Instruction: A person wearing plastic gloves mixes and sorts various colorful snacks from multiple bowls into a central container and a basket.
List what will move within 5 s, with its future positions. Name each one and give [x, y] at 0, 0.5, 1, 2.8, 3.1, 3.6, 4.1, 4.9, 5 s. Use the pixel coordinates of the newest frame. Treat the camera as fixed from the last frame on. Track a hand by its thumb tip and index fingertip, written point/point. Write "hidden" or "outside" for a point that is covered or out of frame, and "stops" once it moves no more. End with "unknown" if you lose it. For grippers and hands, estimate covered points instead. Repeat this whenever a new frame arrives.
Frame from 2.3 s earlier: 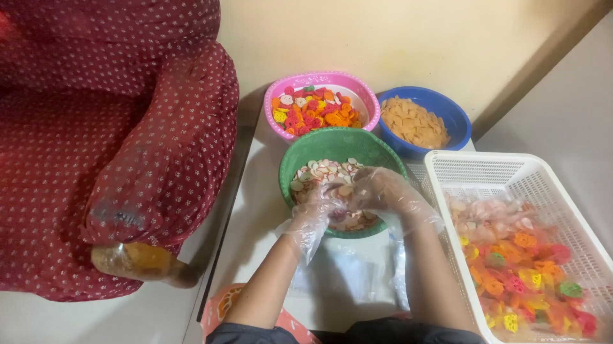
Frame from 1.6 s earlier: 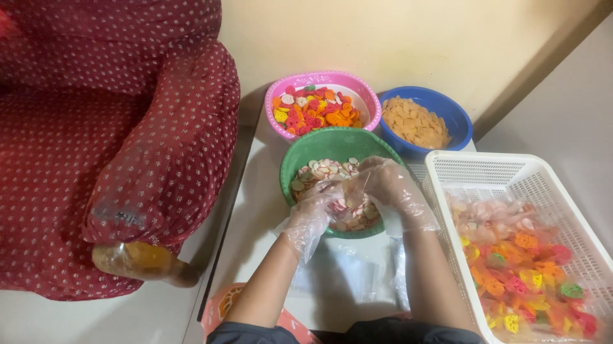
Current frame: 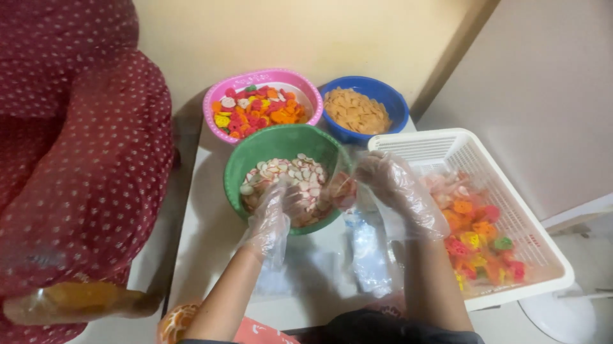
clear plastic bag of white crackers: [342, 187] [452, 171] [431, 144] [452, 181] [452, 178] hidden hidden hidden hidden
left hand: [290, 180]/[291, 180] [349, 165]/[356, 157] [408, 135]/[411, 121] [438, 151]/[457, 139] [436, 136]/[441, 115] [302, 159]/[322, 155] [205, 202]/[228, 193] [204, 204]/[225, 196] [202, 205]/[224, 196]
right hand: [355, 178]/[354, 172] [479, 149]/[475, 157] [440, 141]/[441, 137] [457, 175]/[457, 175] [489, 162]/[490, 161] [373, 184]/[370, 174] [312, 226]/[309, 216] [295, 259]/[290, 260] [296, 256]/[292, 256]

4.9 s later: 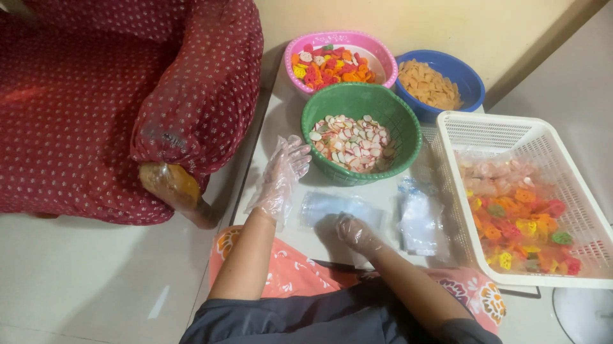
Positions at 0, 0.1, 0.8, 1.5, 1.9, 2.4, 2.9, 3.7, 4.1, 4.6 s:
clear plastic bag: hidden hidden [340, 210] [364, 127] [360, 113] [356, 125] [357, 121] [360, 143] [365, 153] [361, 151]
left hand: [284, 141]/[298, 140] [283, 141]/[297, 140] [284, 141]/[298, 140] [336, 145]/[345, 143] [357, 133]/[357, 134] [352, 133]/[346, 133] [365, 133]/[353, 133] [368, 137]/[358, 135] [355, 137]/[349, 141] [351, 123]/[345, 140]
right hand: [349, 208]/[345, 208] [350, 206]/[347, 205] [335, 207]/[337, 203] [379, 141]/[374, 142] [382, 126]/[377, 128] [369, 142]/[367, 130] [371, 143]/[366, 140] [367, 140]/[372, 130] [367, 143]/[368, 140] [360, 145]/[368, 129]

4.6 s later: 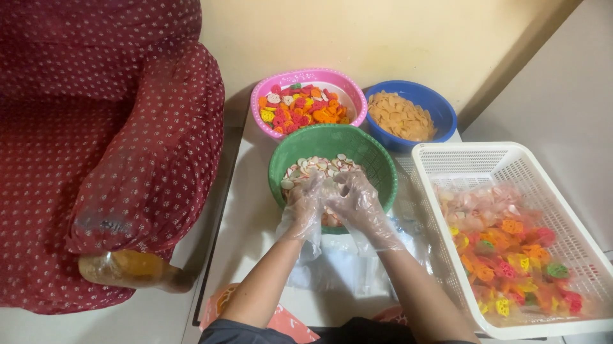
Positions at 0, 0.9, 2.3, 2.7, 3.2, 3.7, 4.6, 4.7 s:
clear plastic bag: [333, 201] [334, 200] [328, 190] [309, 179] [296, 172] [304, 180] [323, 186] [324, 185]
left hand: [321, 171]/[318, 187] [340, 189]/[320, 172] [325, 178]/[324, 178] [299, 167]/[299, 159] [290, 166]/[292, 153] [304, 175]/[304, 162] [317, 189]/[313, 180] [320, 189]/[315, 179]
right hand: [330, 198]/[337, 180] [343, 184]/[345, 185] [339, 182]/[332, 176] [342, 187]/[338, 180] [302, 201]/[304, 195] [299, 219]/[303, 216] [342, 179]/[338, 174] [336, 177]/[330, 164]

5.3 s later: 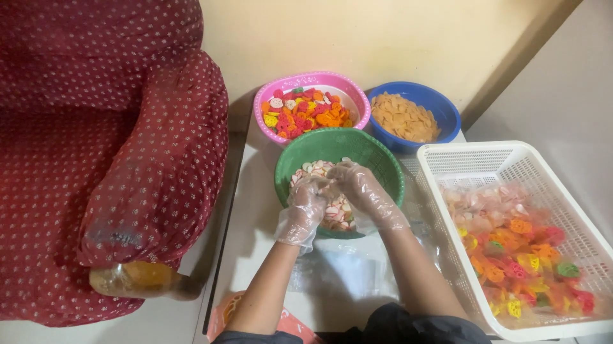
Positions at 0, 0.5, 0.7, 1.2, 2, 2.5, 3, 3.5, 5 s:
clear plastic bag: [332, 193] [323, 191] [322, 191] [324, 193] [335, 197] [335, 198] [338, 198] [329, 189] [315, 185]
left hand: [324, 196]/[330, 185] [320, 184]/[321, 177] [319, 184]/[317, 177] [316, 188]/[317, 184] [326, 196]/[333, 183] [327, 194]/[330, 180] [333, 193]/[328, 177] [301, 171]/[325, 179] [286, 176]/[303, 171]
right hand: [331, 184]/[324, 177] [344, 199]/[341, 190] [326, 220]/[321, 210] [343, 218]/[336, 212] [331, 185]/[330, 176] [335, 182]/[326, 169] [349, 189]/[341, 189] [344, 179]/[339, 175] [327, 231]/[330, 226]

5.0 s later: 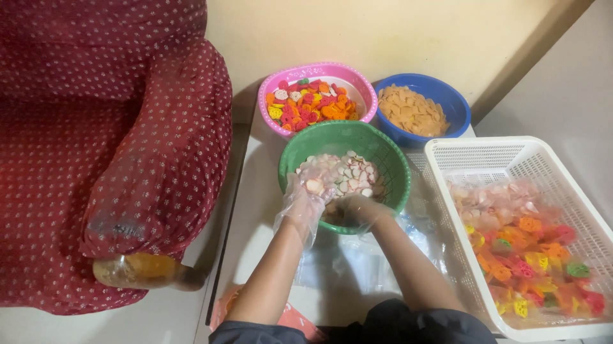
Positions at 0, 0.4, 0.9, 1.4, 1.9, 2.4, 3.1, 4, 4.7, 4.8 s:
clear plastic bag: [321, 178] [324, 178] [334, 181] [337, 178] [322, 175] [323, 175] stops
left hand: [291, 168]/[308, 164] [306, 162]/[312, 163] [322, 167]/[329, 168] [314, 173]/[327, 169] [295, 166]/[312, 164] [295, 165]/[314, 163] [297, 164]/[318, 163] [303, 167]/[319, 165] stops
right hand: [332, 225]/[335, 220] [358, 209]/[345, 194] [378, 155]/[377, 144] [363, 145]/[362, 132] [342, 213]/[337, 207] [328, 226]/[332, 217] [329, 223]/[326, 218] [348, 223]/[351, 220] [357, 222]/[358, 213] [365, 213]/[361, 208]

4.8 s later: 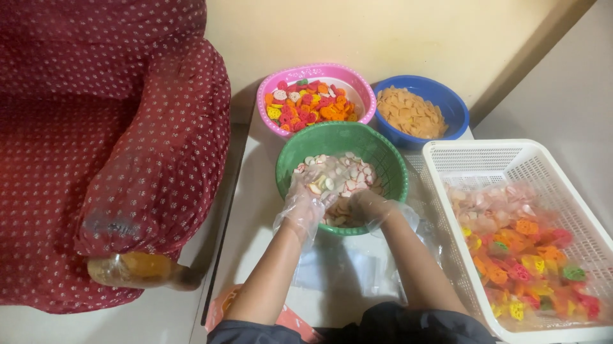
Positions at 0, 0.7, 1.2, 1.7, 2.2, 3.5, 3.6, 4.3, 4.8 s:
left hand: [301, 167]/[319, 165] [310, 163]/[325, 167] [304, 161]/[312, 168] [296, 163]/[311, 167] [297, 164]/[314, 167] [289, 161]/[305, 163] [290, 162]/[305, 163] [293, 163]/[306, 164] [318, 168]/[328, 169]
right hand: [363, 215]/[359, 209] [375, 154]/[369, 153] [362, 165]/[361, 156] [327, 227]/[333, 219] [355, 214]/[353, 209] [345, 210]/[339, 203] [328, 220]/[325, 209] [359, 211]/[359, 209] [377, 156]/[376, 154]

